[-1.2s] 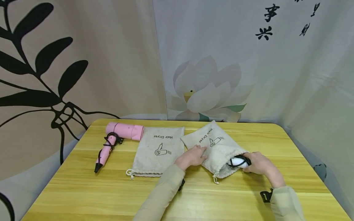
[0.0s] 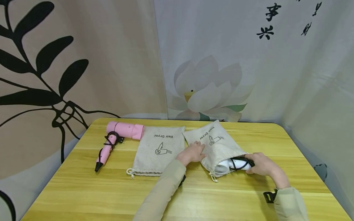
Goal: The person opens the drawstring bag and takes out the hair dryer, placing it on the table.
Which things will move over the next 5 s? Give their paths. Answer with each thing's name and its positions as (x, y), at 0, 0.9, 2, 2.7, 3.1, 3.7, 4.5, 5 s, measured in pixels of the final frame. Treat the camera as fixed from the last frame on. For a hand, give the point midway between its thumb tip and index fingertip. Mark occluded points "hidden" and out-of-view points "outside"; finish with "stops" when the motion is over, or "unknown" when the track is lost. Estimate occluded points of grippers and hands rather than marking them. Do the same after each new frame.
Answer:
white hair dryer with black cord: (230, 165) (228, 166) (224, 163) (226, 166) (228, 168) (229, 170) (232, 178) (231, 167)
right hand: (241, 164) (242, 166) (238, 163) (241, 167) (243, 169) (246, 170) (248, 176) (249, 170)

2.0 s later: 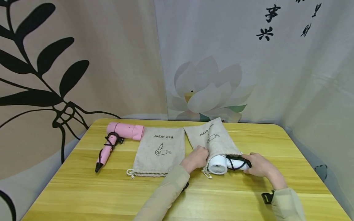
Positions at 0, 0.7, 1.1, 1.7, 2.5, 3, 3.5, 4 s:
white hair dryer with black cord: (224, 163) (226, 166) (228, 168) (229, 171) (232, 179) (231, 167) (233, 143) (246, 134)
left hand: (201, 159) (205, 152) (205, 151) (204, 151) (206, 152) (205, 157) (205, 161) (205, 162)
right hand: (238, 164) (241, 167) (243, 170) (246, 171) (248, 177) (248, 171) (249, 159) (253, 154)

